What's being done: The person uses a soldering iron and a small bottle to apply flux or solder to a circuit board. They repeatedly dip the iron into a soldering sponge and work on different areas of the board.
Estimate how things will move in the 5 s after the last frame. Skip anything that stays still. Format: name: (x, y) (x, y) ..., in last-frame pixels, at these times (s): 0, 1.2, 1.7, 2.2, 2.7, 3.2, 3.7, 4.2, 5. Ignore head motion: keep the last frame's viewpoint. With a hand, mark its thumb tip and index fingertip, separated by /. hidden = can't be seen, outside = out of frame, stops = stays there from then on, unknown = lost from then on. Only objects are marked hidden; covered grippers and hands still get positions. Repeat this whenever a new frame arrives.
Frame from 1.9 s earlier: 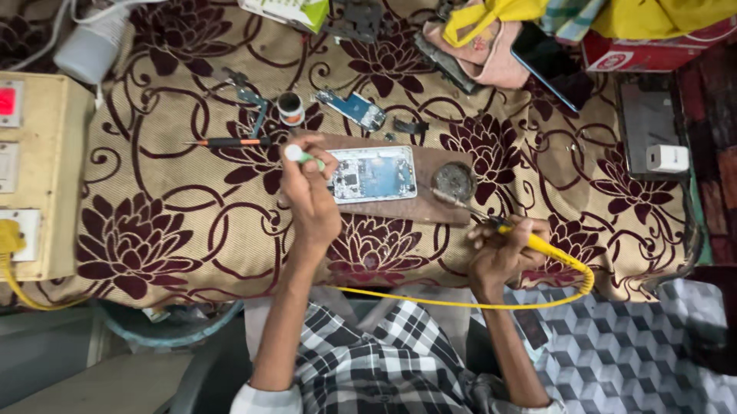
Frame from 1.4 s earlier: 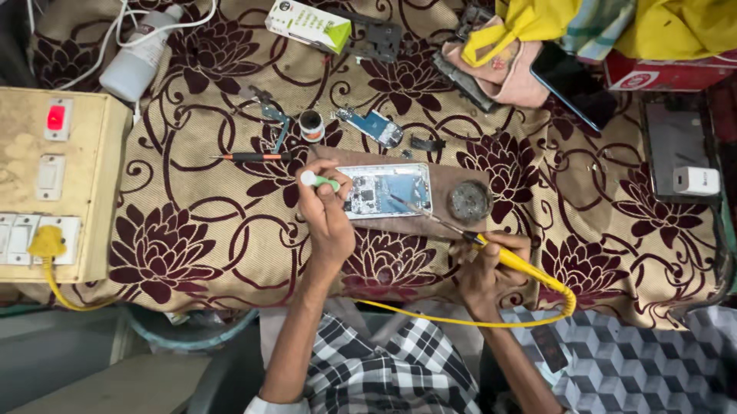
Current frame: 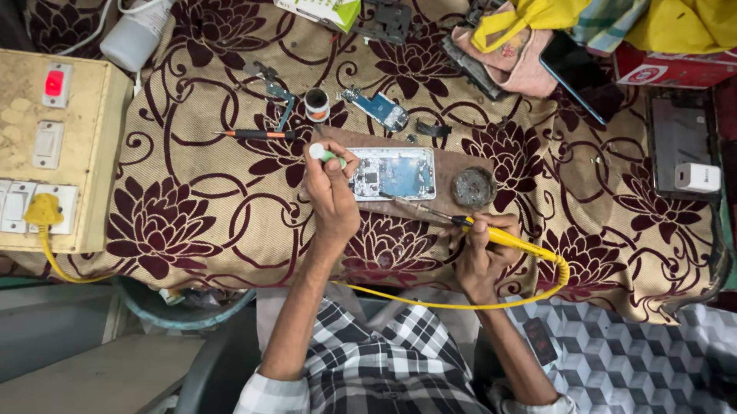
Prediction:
yellow soldering iron: (470, 222) (466, 220) (475, 218) (471, 221) (465, 222) (461, 221) (463, 215) (455, 218) (457, 222)
green screwdriver with white cap: (326, 155) (342, 128) (328, 150) (340, 149) (326, 152) (330, 149) stops
left hand: (328, 162)/(343, 155) (345, 134)/(359, 140) (331, 155)/(345, 154) (341, 152)/(358, 153) (333, 153)/(347, 155) stops
right hand: (483, 223)/(481, 219) (477, 221)/(477, 220) (491, 222)/(488, 214) (488, 221)/(481, 224) (485, 221)/(479, 224) (482, 216)/(477, 220) (480, 212)/(474, 215) (471, 213)/(470, 220) (478, 215)/(474, 223)

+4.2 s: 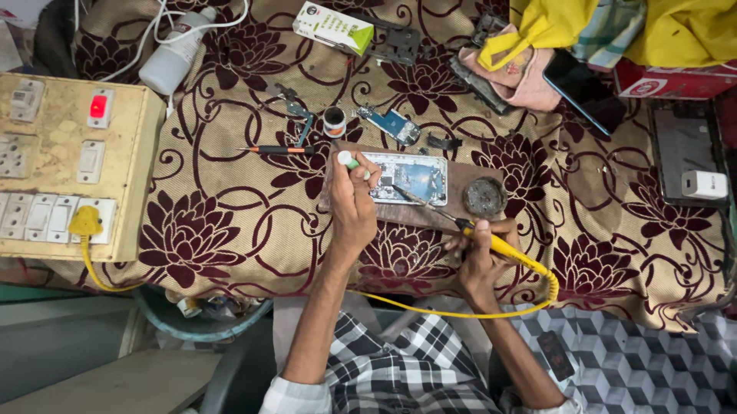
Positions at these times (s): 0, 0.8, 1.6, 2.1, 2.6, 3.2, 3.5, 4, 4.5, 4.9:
yellow soldering iron: (469, 228) (470, 232) (471, 228) (470, 224) (476, 227) (472, 217) (471, 216) (468, 213) (463, 212) (458, 195)
right hand: (484, 223)/(483, 230) (491, 224)/(487, 232) (487, 223)/(480, 228) (488, 221)/(485, 223) (485, 235)/(487, 222) (489, 212)/(482, 211) (487, 211)/(473, 208) (483, 208)/(471, 214) (475, 204)/(466, 211) (469, 181)/(461, 198)

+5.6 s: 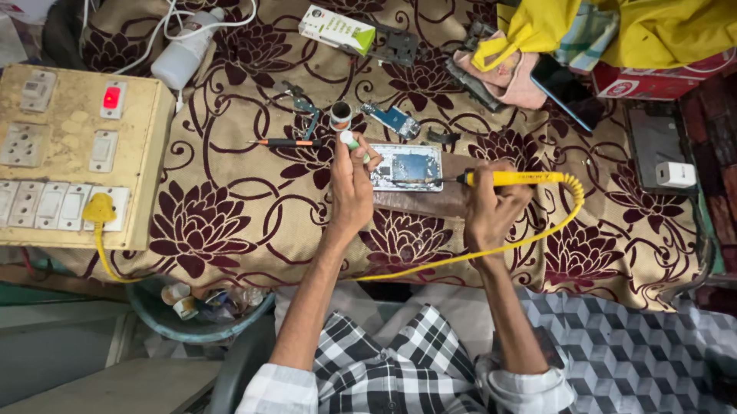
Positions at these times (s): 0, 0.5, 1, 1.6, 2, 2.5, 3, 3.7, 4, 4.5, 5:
yellow soldering iron: (470, 178) (474, 200) (476, 208) (471, 208) (474, 210) (464, 212) (478, 207) (472, 201) (469, 195) (445, 174) (413, 155)
green screwdriver with white cap: (352, 144) (350, 145) (349, 144) (351, 143) (349, 145) (349, 141) (348, 140) (353, 136) (382, 165) (404, 197) (386, 179)
left hand: (355, 145)/(369, 148) (352, 146)/(366, 152) (349, 148)/(364, 153) (354, 148)/(366, 153) (352, 148)/(365, 156) (350, 143)/(366, 149) (348, 146)/(364, 145) (356, 146)/(363, 123) (414, 177)/(417, 150) (421, 186)/(447, 161) (400, 162)/(426, 139)
right hand: (485, 168)/(473, 182) (490, 189)/(474, 203) (493, 198)/(480, 213) (487, 198)/(476, 213) (490, 200)/(475, 216) (480, 204)/(472, 214) (495, 198)/(483, 208) (486, 189)/(475, 204) (460, 184)/(458, 198) (435, 222)/(458, 185) (574, 310)/(621, 285)

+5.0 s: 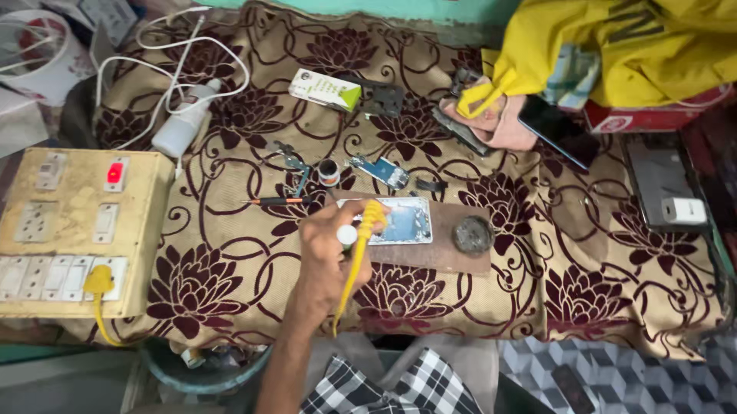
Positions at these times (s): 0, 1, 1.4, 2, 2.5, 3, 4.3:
yellow soldering iron: (372, 214) (362, 203) (403, 217) (415, 245) (443, 260) (454, 267) (449, 251)
green screwdriver with white cap: (347, 239) (337, 227) (366, 228) (314, 208) (308, 209) (317, 206) (330, 209)
left hand: (361, 221)/(382, 200) (360, 215)/(375, 204) (391, 226)/(386, 211) (323, 202)/(330, 205) (316, 205)/(321, 198) (322, 206)/(336, 198) (330, 210)/(349, 203)
right hand: (561, 357)/(609, 328) (549, 353)/(597, 323) (384, 263)/(406, 226) (408, 249)/(409, 239) (437, 252)/(440, 267) (461, 258)/(460, 263) (456, 253)/(463, 249)

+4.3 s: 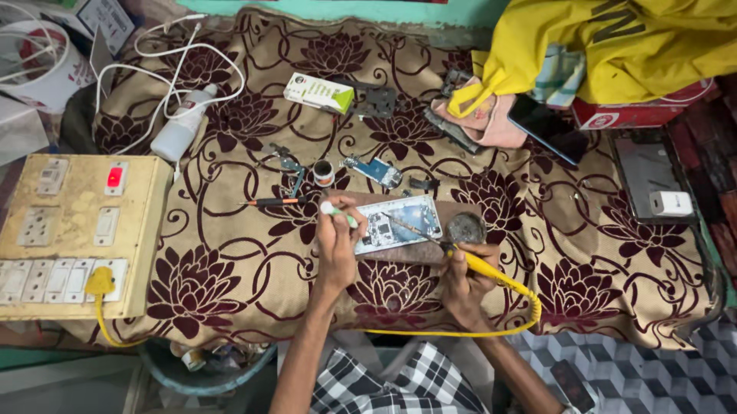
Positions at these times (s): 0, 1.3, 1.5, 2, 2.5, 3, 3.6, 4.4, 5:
yellow soldering iron: (453, 251) (452, 247) (450, 248) (454, 245) (457, 248) (466, 243) (454, 244) stops
left hand: (336, 213)/(354, 206) (344, 212)/(353, 210) (347, 207)/(356, 209) (349, 212)/(356, 215) (343, 214)/(337, 196) (343, 216)/(343, 196) (340, 212)/(343, 196) (347, 214)/(346, 198) (347, 218)/(348, 209)

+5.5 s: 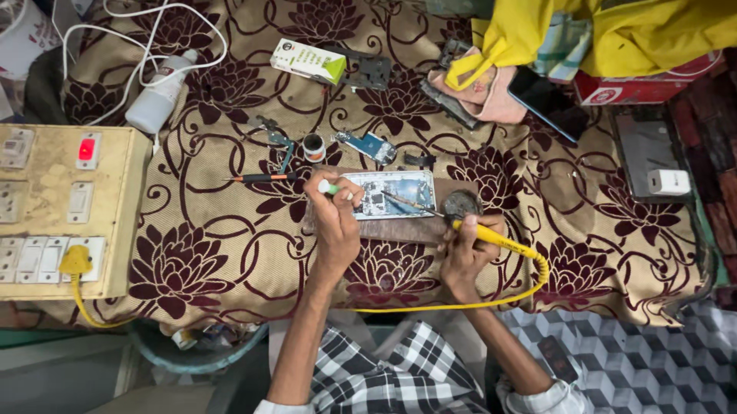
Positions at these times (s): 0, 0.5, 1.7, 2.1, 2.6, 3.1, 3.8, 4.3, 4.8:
yellow soldering iron: (457, 224) (454, 220) (454, 186) (465, 223) (464, 228) stops
right hand: (470, 219)/(471, 223) (465, 213)/(467, 223) (468, 167)/(459, 181) (479, 216)/(466, 213) (479, 220)/(466, 221) stops

